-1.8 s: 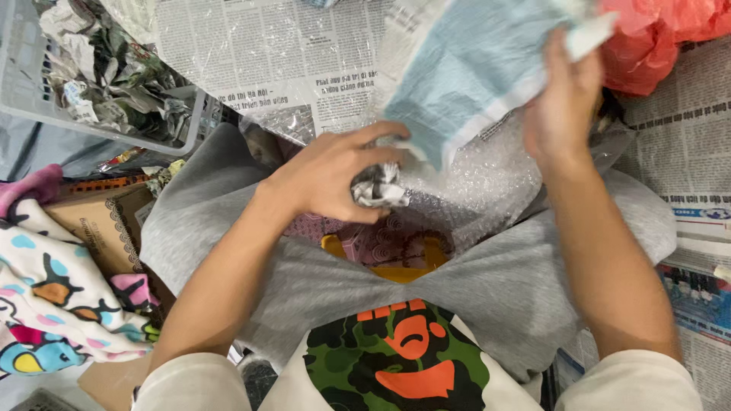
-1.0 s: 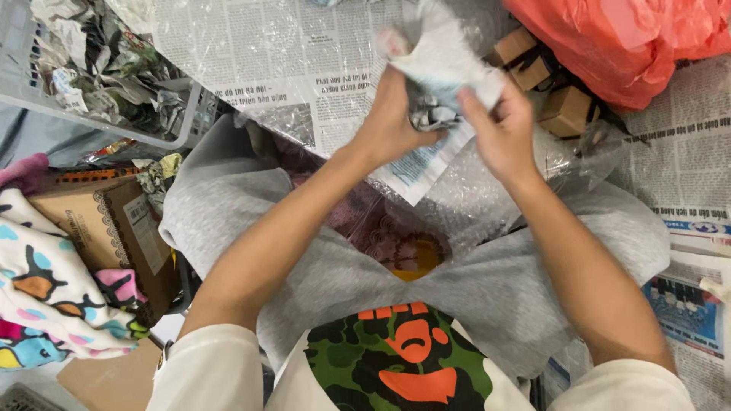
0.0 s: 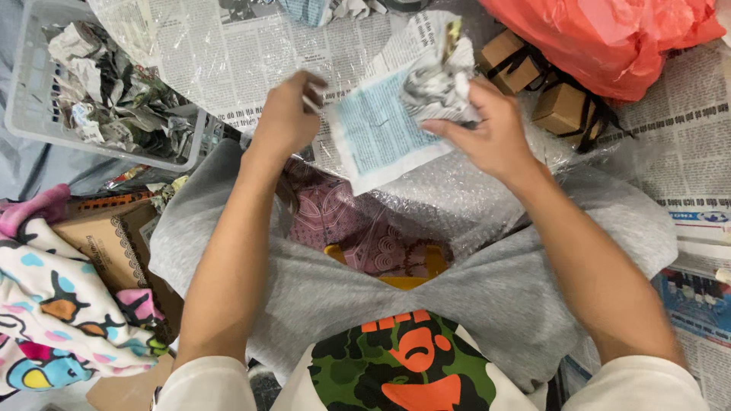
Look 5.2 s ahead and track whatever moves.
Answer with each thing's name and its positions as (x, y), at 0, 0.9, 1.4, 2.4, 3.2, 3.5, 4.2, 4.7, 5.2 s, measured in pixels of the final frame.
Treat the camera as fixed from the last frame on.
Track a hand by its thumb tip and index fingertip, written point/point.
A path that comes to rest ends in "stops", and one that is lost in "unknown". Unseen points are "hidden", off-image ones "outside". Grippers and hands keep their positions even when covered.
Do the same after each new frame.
newspaper sheet with light blue panel: (394, 112) (409, 113) (414, 108) (413, 99) (424, 79) (414, 118) (407, 110) (411, 119) (423, 109)
left hand: (308, 121)/(322, 88) (406, 121)/(408, 96) (408, 126)/(410, 115) (405, 84)/(384, 82) (402, 110)/(430, 108) (413, 116)/(425, 93) (363, 63)/(383, 86) (387, 87)/(387, 80) (392, 93)/(404, 91)
right hand: (429, 125)/(433, 103) (425, 145)/(431, 131) (432, 151)/(425, 128) (411, 117)/(412, 109) (451, 125)/(465, 116) (422, 161)/(428, 145) (441, 87)/(445, 79) (423, 78)/(427, 92) (440, 64)/(438, 89)

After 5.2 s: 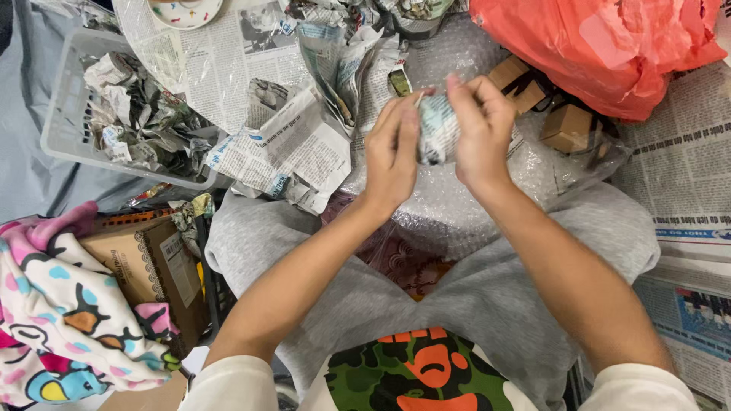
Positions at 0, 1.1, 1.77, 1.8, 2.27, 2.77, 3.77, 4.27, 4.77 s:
newspaper sheet with light blue panel: (436, 128) (430, 133) (424, 126) (424, 126) (420, 134) (412, 129) (359, 77) hidden hidden
left hand: (407, 114)/(418, 112) (401, 101)/(424, 112) (394, 87)/(401, 131) (395, 89)/(401, 133) (395, 95)/(398, 135) (390, 96)/(405, 120) (313, 52)/(302, 42) (326, 131)/(262, 59) (299, 133)/(302, 77)
right hand: (452, 86)/(451, 110) (445, 90)/(428, 101) (431, 95)/(454, 76) (434, 93)/(463, 69) (424, 91)/(447, 96) (410, 124)/(418, 99) (365, 90)/(376, 61) unknown

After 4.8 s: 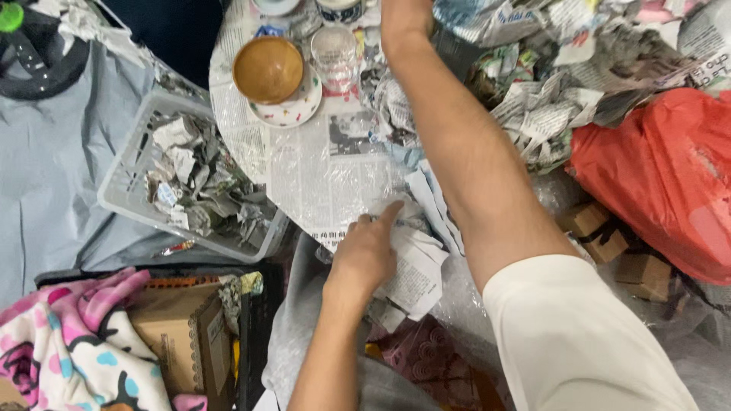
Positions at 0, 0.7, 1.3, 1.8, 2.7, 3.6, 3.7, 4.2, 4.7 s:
folded stack of newspaper sheets: (434, 205) (434, 205) (434, 205) (434, 205) (532, 283) (481, 229) (477, 231) outside outside
newspaper sheet with red SAIGON masthead: (388, 291) (388, 291) (388, 291) (388, 291) (388, 291) (405, 287) (413, 283) (454, 266) (493, 262)
left hand: (385, 254)/(395, 198) (391, 250)/(401, 198) (395, 258)/(407, 205) (442, 273)/(453, 216) (517, 286)/(516, 212) (402, 279)/(422, 222) (406, 278)/(431, 229) (435, 270)/(431, 192) (456, 241)/(468, 220)
right hand: (400, 26)/(399, 9) (444, 204)/(448, 192) outside outside (525, 316)/(549, 224) (499, 256)/(506, 216) (481, 249)/(480, 211) outside outside

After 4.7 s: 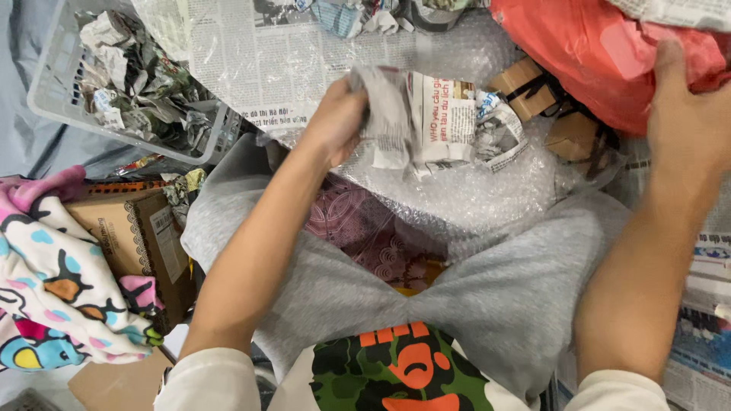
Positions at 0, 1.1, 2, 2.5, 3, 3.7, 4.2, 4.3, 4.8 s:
newspaper sheet with red SAIGON masthead: (417, 118) (424, 107) (374, 104) (328, 103) (306, 64) (308, 95) (466, 133) (459, 121) (415, 129)
newspaper sheet with blue headline: hidden (482, 53) (471, 105) (470, 96) (464, 103) (569, 99) hidden hidden hidden
left hand: (378, 96)/(392, 76) (381, 100)/(389, 105) (353, 99)/(350, 100) (334, 65)/(329, 53) (304, 70)/(287, 46) (336, 80)/(344, 84) (413, 119)/(447, 123) (401, 116)/(433, 118) (349, 98)/(353, 98)
right hand: (653, 78)/(711, 58) (493, 71)/(503, 47) (480, 116)/(509, 95) (420, 175)/(425, 108) (443, 117)/(447, 109) outside/(698, 42) (488, 152)/(508, 138) (440, 141)/(449, 134) (375, 156)/(372, 136)

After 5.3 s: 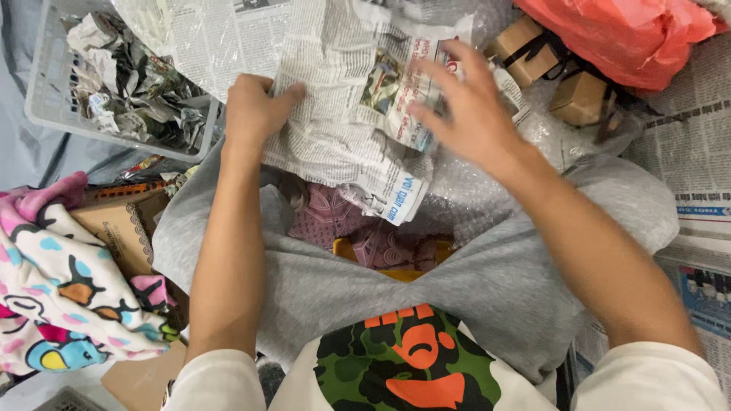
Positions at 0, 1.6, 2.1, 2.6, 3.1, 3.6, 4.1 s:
newspaper sheet with red SAIGON masthead: (360, 108) (351, 89) (351, 89) (351, 89) (359, 94) (351, 97) (350, 90)
clear drinking glass: hidden hidden (274, 49) (363, 116) (366, 116) (372, 126) (375, 141)
right hand: (411, 109)/(413, 64) (381, 166)/(362, 127) (403, 148)/(376, 121) (424, 150)/(394, 126) (415, 153)/(408, 147) (419, 208)/(389, 180) (386, 164)/(384, 155)

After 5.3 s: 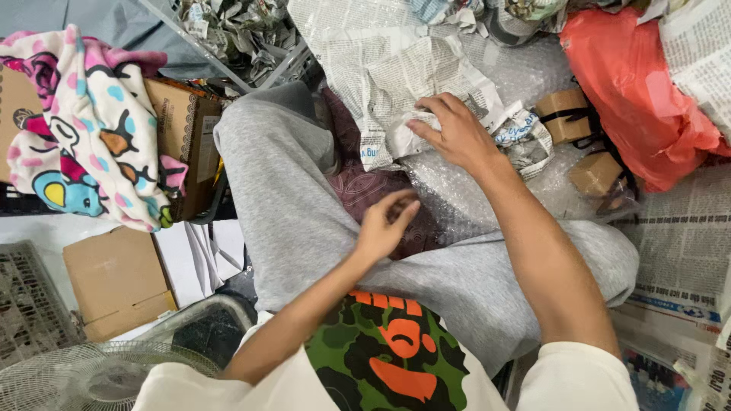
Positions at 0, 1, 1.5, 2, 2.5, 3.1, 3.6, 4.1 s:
newspaper sheet with red SAIGON masthead: (417, 97) (399, 92) (408, 87) (407, 92) (408, 87) (435, 40) (527, 78) (497, 70)
clear drinking glass: (417, 126) (404, 130) (400, 129) (404, 134) (404, 121) (444, 61) (495, 110) (471, 108)
left hand: (411, 199)/(405, 189) (417, 159)/(405, 134) (398, 140)/(390, 125) (422, 158)/(408, 134) (397, 128)/(381, 122) (421, 100)/(425, 67) (455, 137)/(473, 107) (471, 144)/(480, 107)
right hand: (409, 126)/(419, 107) (411, 123)/(416, 108) (417, 119)/(416, 110) (416, 120)/(420, 109) (420, 111)/(421, 101) (523, 128)/(547, 96) (492, 156)/(500, 123) (486, 113)/(512, 92)

